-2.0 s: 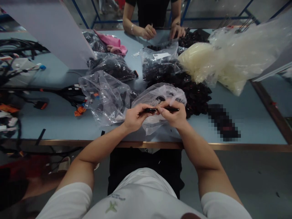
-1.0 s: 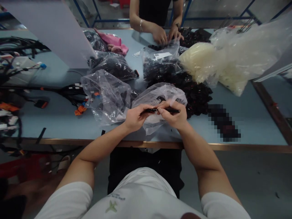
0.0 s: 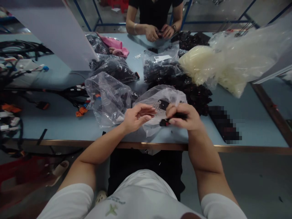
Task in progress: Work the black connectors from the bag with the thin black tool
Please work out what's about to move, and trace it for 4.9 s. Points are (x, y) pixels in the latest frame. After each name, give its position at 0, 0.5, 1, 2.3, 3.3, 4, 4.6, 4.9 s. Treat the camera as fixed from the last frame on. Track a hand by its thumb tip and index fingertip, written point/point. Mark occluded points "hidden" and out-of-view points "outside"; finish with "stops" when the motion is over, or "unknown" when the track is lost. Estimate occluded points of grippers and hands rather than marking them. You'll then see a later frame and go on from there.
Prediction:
thin black tool: (179, 116) hidden hidden hidden (168, 107) stops
black connector: hidden hidden hidden (109, 108) (146, 110) (147, 110) (146, 109) (149, 111)
left hand: (151, 119)/(152, 109) (137, 112)/(139, 107) unknown

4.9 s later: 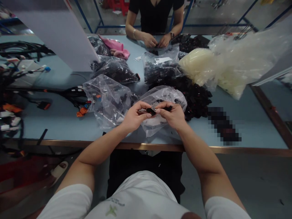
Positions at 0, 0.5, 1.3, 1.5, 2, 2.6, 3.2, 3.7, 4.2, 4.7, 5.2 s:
black connector: (150, 112) (148, 114) (150, 113) (150, 113) (150, 113) (149, 115) (151, 118) (150, 116) (150, 115) stops
left hand: (153, 115)/(149, 108) (154, 117)/(151, 112) (153, 117)/(150, 110) (153, 117)/(152, 112) (152, 116)/(150, 110) (153, 116)/(152, 113) (152, 118)/(155, 118) (153, 117)/(153, 116) (152, 115)/(154, 113) (152, 115)/(150, 109) (153, 116)/(152, 110)
right hand: (155, 110)/(155, 109) (153, 115)/(155, 114) (158, 107)/(158, 106) (159, 107)/(158, 104) (159, 107)/(160, 105) (154, 115)/(155, 114) (154, 119)/(158, 116) (153, 117)/(158, 114) (153, 115)/(156, 113) (176, 97)/(164, 110) (160, 109)/(159, 111)

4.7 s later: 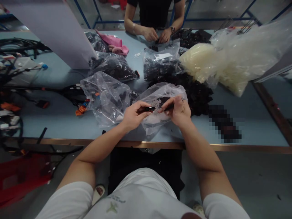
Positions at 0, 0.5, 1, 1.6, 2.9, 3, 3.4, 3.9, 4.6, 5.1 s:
right hand: (177, 95)/(163, 108) (160, 107)/(159, 108) (159, 108)/(159, 110) (160, 108)/(159, 110) (159, 111)/(158, 112) stops

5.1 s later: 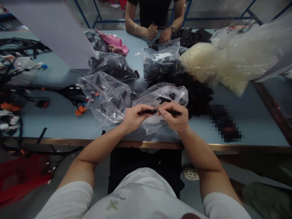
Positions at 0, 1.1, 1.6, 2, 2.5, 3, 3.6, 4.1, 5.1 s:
thin black tool: (172, 112) (208, 111) (184, 117) (178, 113) (173, 108) (169, 104) (166, 107) (164, 109) hidden
black connector: (151, 111) (186, 110) hidden hidden hidden hidden hidden hidden hidden
black connector: hidden hidden hidden hidden (87, 80) (149, 109) (148, 110) (150, 114) (147, 106)
left hand: (153, 114)/(153, 109) (147, 117)/(148, 110) (130, 99)/(129, 95) (123, 102)/(126, 100) (92, 80)/(85, 78) (149, 111)/(149, 108) (153, 113)/(151, 108) (156, 116)/(154, 113) (149, 107)/(148, 103)
right hand: (160, 111)/(159, 113) (193, 111)/(188, 105) (171, 111)/(169, 112) (157, 112)/(155, 111) (160, 109)/(156, 105) (160, 103)/(157, 102) (153, 110)/(155, 110) (154, 118)/(157, 114) unknown

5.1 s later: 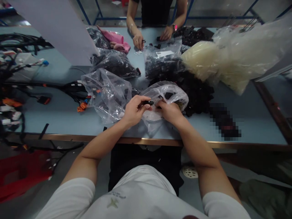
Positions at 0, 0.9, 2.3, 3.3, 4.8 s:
black connector: (148, 103) (150, 106) (150, 109) (150, 107) (152, 107)
left hand: (150, 104)/(149, 100) (153, 108)/(150, 103) (153, 111)/(151, 106) (154, 111)/(151, 105) (153, 109)/(154, 106)

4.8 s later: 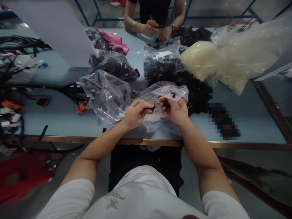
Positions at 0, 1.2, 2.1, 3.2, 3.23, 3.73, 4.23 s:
right hand: (167, 94)/(161, 102) (158, 106)/(158, 107) (157, 105)/(156, 107) (158, 105)/(157, 108) (158, 104)/(157, 108) (157, 107)/(156, 108) (163, 104)/(158, 105)

